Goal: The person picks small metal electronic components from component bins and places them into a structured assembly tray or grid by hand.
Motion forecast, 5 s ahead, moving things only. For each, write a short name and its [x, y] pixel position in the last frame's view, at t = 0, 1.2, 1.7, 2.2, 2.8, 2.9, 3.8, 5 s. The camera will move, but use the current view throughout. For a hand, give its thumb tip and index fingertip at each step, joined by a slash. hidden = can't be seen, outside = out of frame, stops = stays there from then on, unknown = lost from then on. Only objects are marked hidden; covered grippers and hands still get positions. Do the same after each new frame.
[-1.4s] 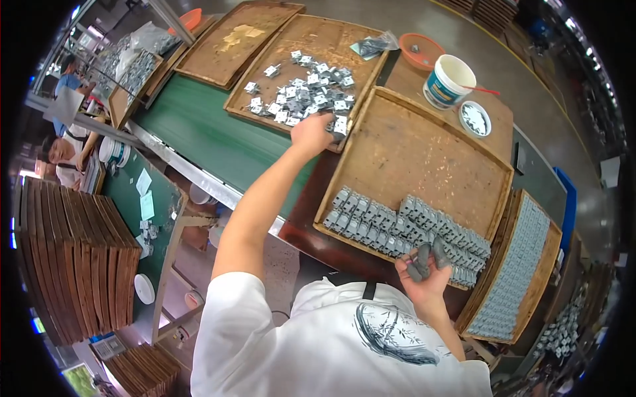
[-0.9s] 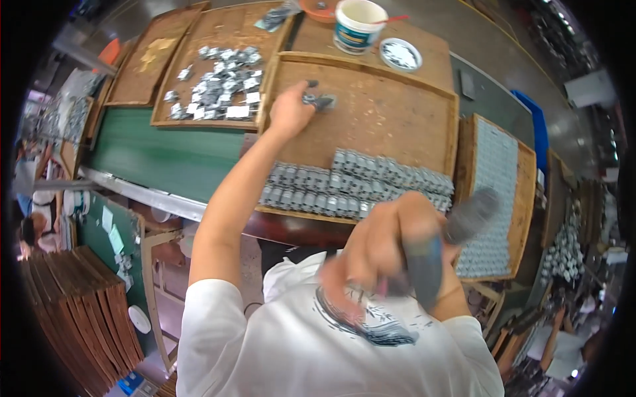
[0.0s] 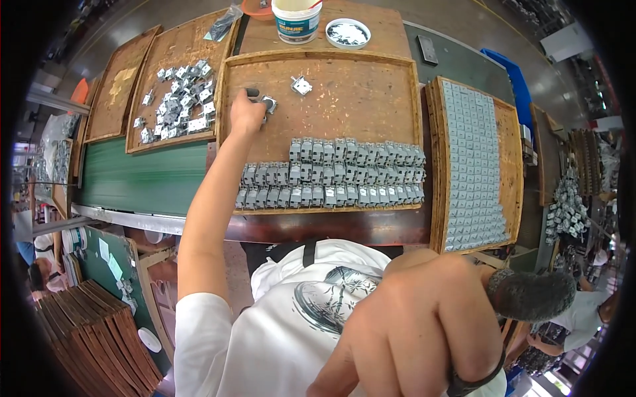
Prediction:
small metal switch component: [268, 104] [339, 159] [356, 181] [318, 198] [327, 205] [334, 204] [308, 167] [277, 155]
gray plastic cover: hidden [501, 231] [511, 221] [382, 197] [345, 208] [349, 207] [311, 171] [277, 155]
left hand: [257, 106]/[253, 96] [314, 160]/[315, 138] [354, 188]/[348, 166] [322, 204]/[322, 174] [329, 212]/[335, 185] [332, 212]/[338, 184] [294, 179]/[300, 155] [267, 109]/[270, 93]
right hand: [571, 307]/[467, 339] [498, 233]/[503, 231] [514, 213]/[513, 209] [382, 194]/[383, 173] [356, 212]/[362, 199] [361, 213]/[365, 200] [375, 218]/[386, 207] [507, 206]/[508, 200]

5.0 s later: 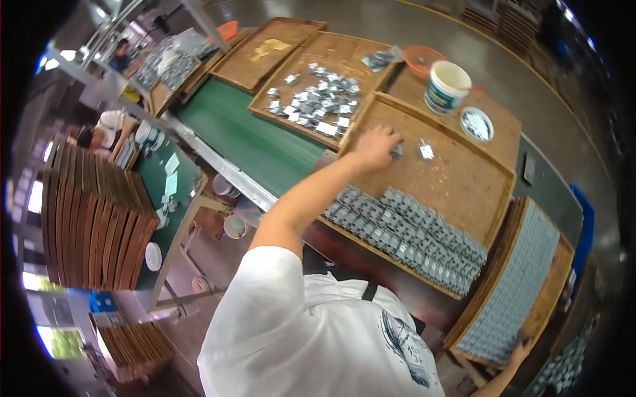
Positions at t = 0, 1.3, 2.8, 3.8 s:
small metal switch component: [396, 149] [411, 242] [434, 258] [365, 164]
gray plastic cover: [521, 339] [424, 249] [439, 261] [364, 168]
left hand: [386, 153]/[395, 141] [396, 250]/[408, 236] [413, 287]/[429, 263] [361, 172]/[371, 154]
right hand: [523, 335]/[527, 331] [423, 260]/[431, 249] [417, 275]/[425, 270] [467, 276]/[463, 276]

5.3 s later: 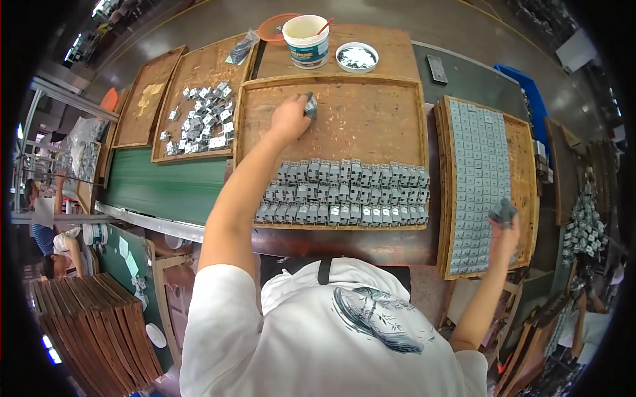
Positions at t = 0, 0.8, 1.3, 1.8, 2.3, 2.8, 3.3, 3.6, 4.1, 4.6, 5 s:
small metal switch component: [311, 106] [324, 203] [313, 205] [310, 208] [274, 163] [273, 166] stops
small metal switch component: hidden hidden hidden hidden hidden hidden hidden hidden [210, 131] [226, 158] [246, 194]
gray plastic cover: [503, 212] [340, 207] [318, 209] [309, 211] [273, 163] [273, 166] stops
gray plastic cover: hidden hidden hidden hidden hidden [509, 240] [532, 230] [480, 199] [407, 184] [335, 181] [274, 193]
left hand: [308, 115]/[306, 101] [324, 214]/[329, 191] [316, 223]/[313, 187] [313, 222]/[312, 183] [256, 167]/[274, 157] [250, 173]/[266, 151] [219, 157]/[216, 144] [218, 146]/[221, 134] [212, 140]/[213, 124] [228, 161]/[228, 144] [248, 203]/[246, 181]
right hand: [504, 210]/[504, 202] [350, 217]/[358, 204] [332, 215]/[337, 204] [317, 226]/[328, 215] [473, 232]/[471, 229] [514, 244]/[518, 240] [529, 224]/[530, 220] [478, 199]/[480, 187] [401, 180]/[400, 169] [329, 178]/[329, 166] [280, 202]/[285, 185]

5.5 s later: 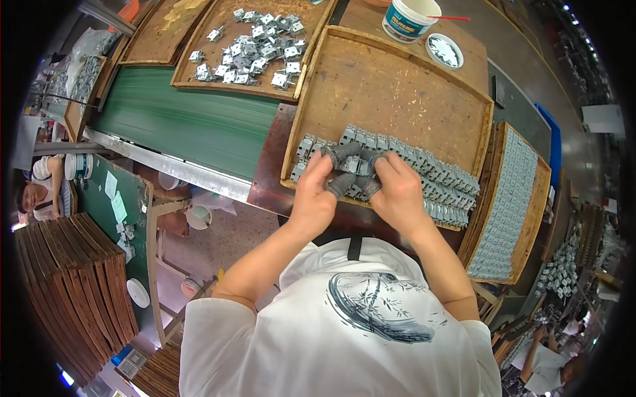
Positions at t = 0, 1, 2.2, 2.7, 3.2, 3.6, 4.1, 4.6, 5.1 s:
small metal switch component: [351, 166] [367, 190] [323, 126] [335, 132] stops
small metal switch component: hidden hidden hidden hidden [275, 78] [299, 93] [348, 153] [336, 173] [364, 185]
gray plastic cover: [364, 168] [370, 192] [323, 126] [335, 132] stops
gray plastic cover: hidden hidden [494, 266] [508, 267] [493, 210] [439, 172] [415, 162] [366, 180] [379, 189]
left hand: [346, 176]/[352, 150] [366, 209]/[373, 168] [293, 130]/[320, 106] [287, 93]/[288, 82] [278, 86]/[265, 74] [307, 98]/[290, 89] [349, 173]/[343, 144] [339, 191]/[341, 159] [366, 199]/[375, 174]
right hand: [375, 178]/[378, 168] [354, 205]/[362, 195] [501, 272]/[504, 273] [512, 266]/[514, 267] [497, 211]/[500, 199] [432, 176]/[429, 168] [406, 165]/[403, 151] [374, 196]/[384, 177] [391, 206]/[399, 194]

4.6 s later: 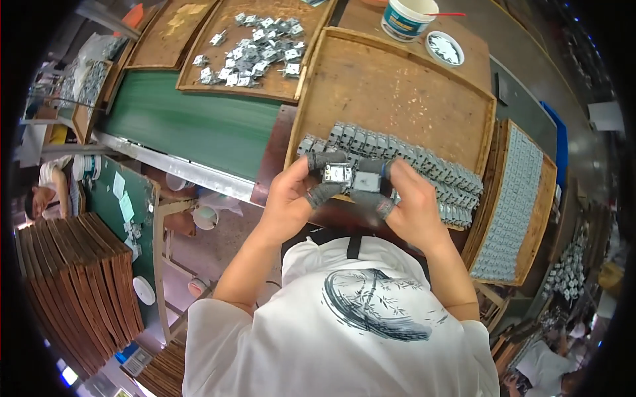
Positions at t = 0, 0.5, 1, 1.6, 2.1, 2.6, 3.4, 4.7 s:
small metal switch component: [337, 175] [365, 186] [365, 182] [343, 156] [308, 124] [313, 128] [322, 135] hidden
small metal switch component: hidden hidden hidden hidden hidden hidden [288, 64] [334, 172]
gray plastic cover: [367, 182] [380, 190] [369, 185] [344, 159] [308, 124] [313, 128] [322, 135] hidden
gray plastic cover: hidden hidden hidden hidden hidden [507, 263] [501, 221] [375, 179]
left hand: [337, 191]/[339, 160] [365, 200]/[374, 174] [368, 199]/[376, 158] [356, 174]/[372, 141] [290, 128]/[317, 119] [285, 127]/[307, 105] [287, 79]/[292, 72] [336, 185]/[338, 163]
right hand: [373, 196]/[382, 177] [390, 206]/[398, 194] [384, 198]/[388, 185] [398, 202]/[402, 192] [507, 264]/[507, 259] [507, 266]/[510, 262] [500, 218]/[502, 211] [368, 186]/[373, 169]

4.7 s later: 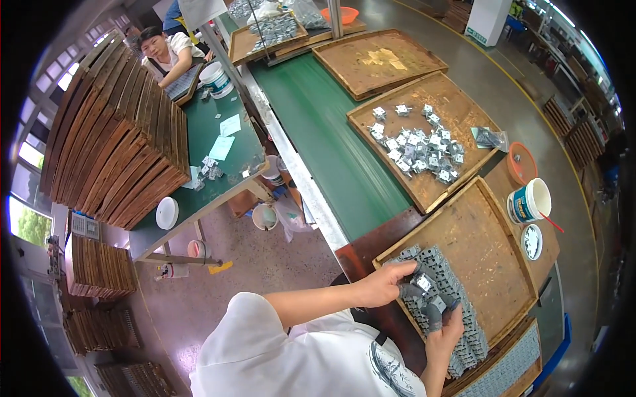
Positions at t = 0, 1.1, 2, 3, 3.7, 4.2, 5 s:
small metal switch component: [422, 283] [438, 318] [444, 322] [439, 330] [432, 274] [434, 222] [415, 221]
gray plastic cover: [438, 305] [444, 327] [447, 328] [440, 332] [432, 277] [432, 223] [415, 221]
left hand: [418, 292]/[429, 278] [417, 318]/[432, 313] [421, 327]/[436, 316] [416, 340]/[435, 323] [427, 300]/[443, 286] [431, 221]/[443, 216] [405, 222]/[423, 217]
right hand: [431, 307]/[441, 297] [434, 324]/[447, 323] [440, 328]/[450, 331] [441, 330]/[437, 328] [441, 332]/[445, 327] [452, 386]/[453, 381] outside

